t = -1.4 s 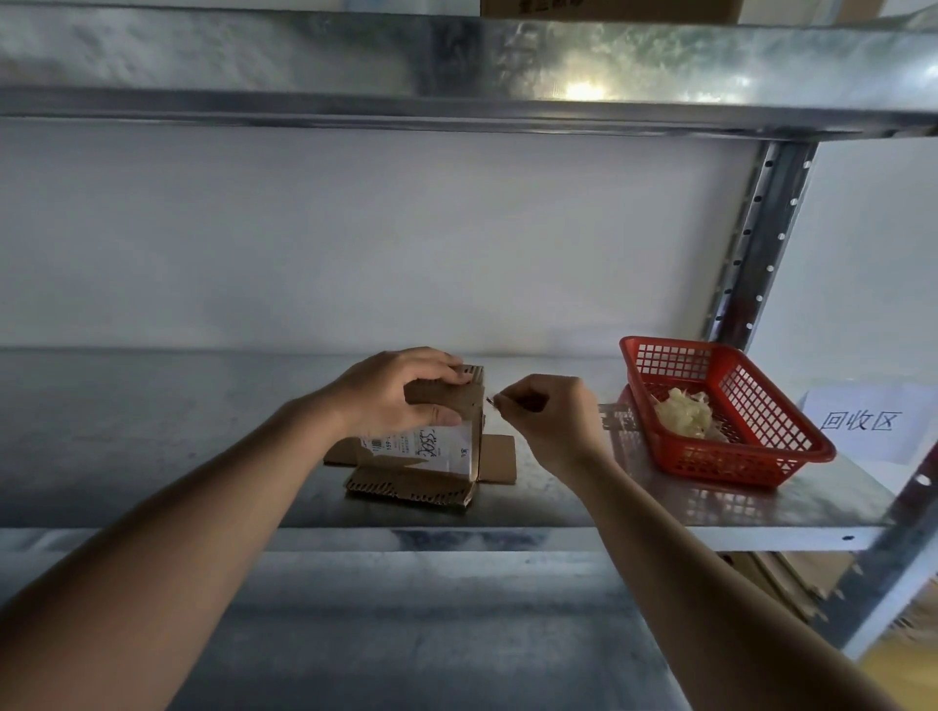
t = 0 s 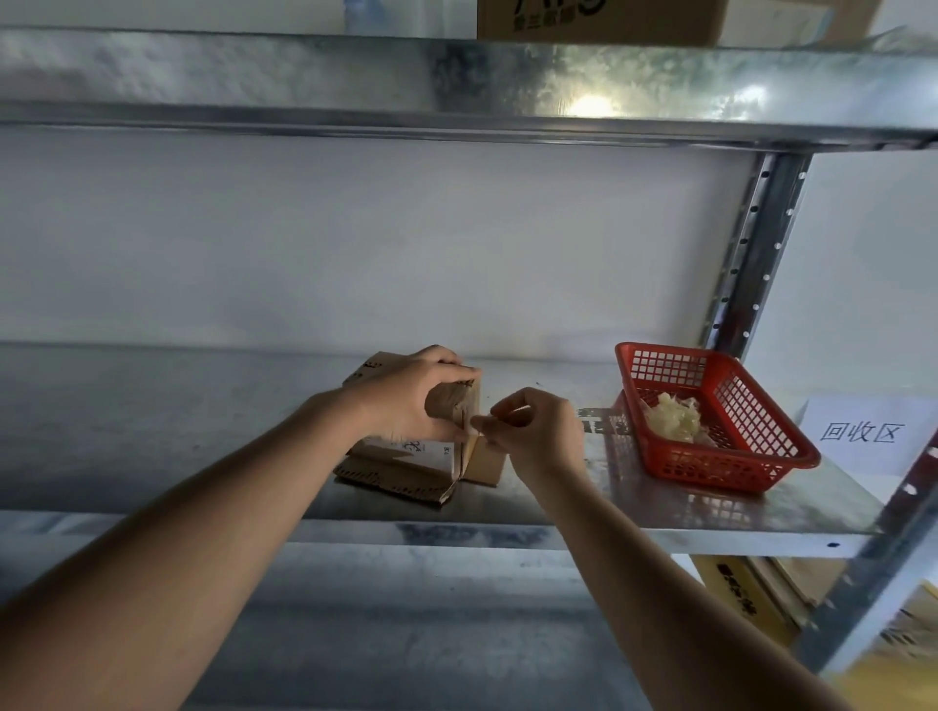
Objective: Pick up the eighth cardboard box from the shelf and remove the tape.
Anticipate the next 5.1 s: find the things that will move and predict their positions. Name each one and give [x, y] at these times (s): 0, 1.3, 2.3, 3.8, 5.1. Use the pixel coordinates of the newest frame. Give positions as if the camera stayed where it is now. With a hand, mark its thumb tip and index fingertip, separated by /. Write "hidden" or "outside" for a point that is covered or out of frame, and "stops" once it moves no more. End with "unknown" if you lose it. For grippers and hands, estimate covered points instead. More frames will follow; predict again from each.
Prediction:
small cardboard box with white label: [415, 432] [550, 442] [499, 416] [444, 407] [438, 458]
strip of clear packing tape: [469, 424] [673, 386] hidden hidden hidden
left hand: [472, 437]/[481, 367] [612, 437]/[596, 393] [467, 411]/[453, 368] [392, 384]/[376, 340] [422, 452]/[407, 433]
right hand: [473, 422]/[493, 419] [672, 381]/[668, 377] [537, 363]/[547, 360] [505, 306]/[522, 326] [438, 454]/[445, 422]

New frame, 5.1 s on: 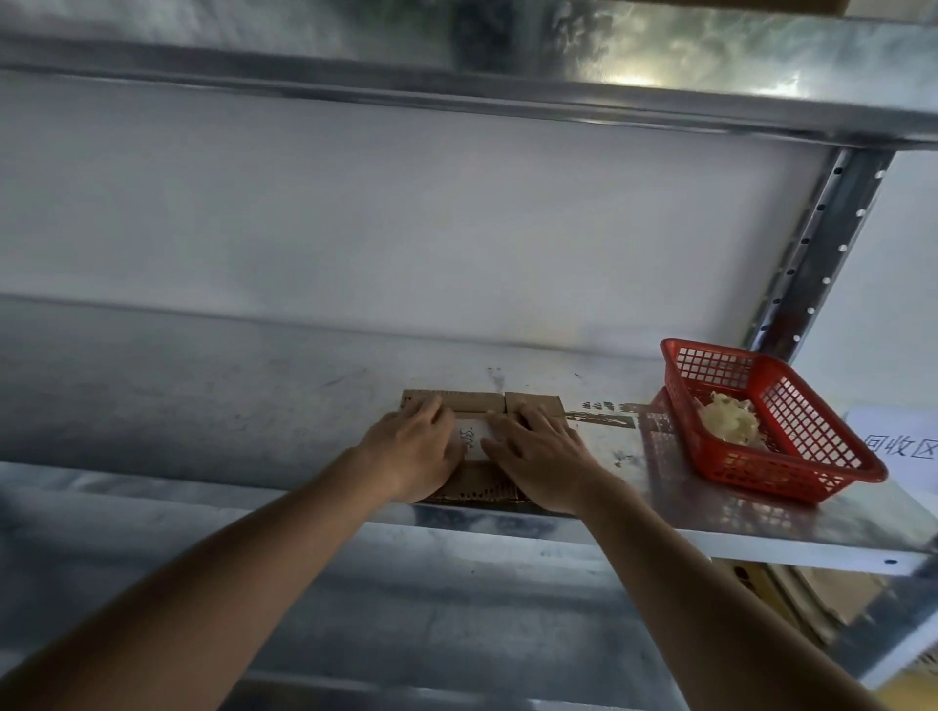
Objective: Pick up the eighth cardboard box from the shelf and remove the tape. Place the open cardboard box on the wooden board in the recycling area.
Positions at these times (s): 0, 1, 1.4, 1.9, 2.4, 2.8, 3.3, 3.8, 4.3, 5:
small cardboard box with white label: [481, 444] [479, 445] [509, 455] [660, 583] outside outside outside outside [919, 596] [864, 591]
left hand: [467, 437]/[448, 416] [452, 458]/[417, 405] [470, 477]/[449, 401] [620, 624]/[570, 474] outside/[898, 710] outside outside outside [914, 619]/[868, 573] [851, 603]/[849, 572]
right hand: [484, 440]/[488, 409] [518, 445]/[542, 429] [542, 477]/[599, 429] [724, 632]/[794, 584] outside outside outside outside outside [899, 620]/[865, 584]

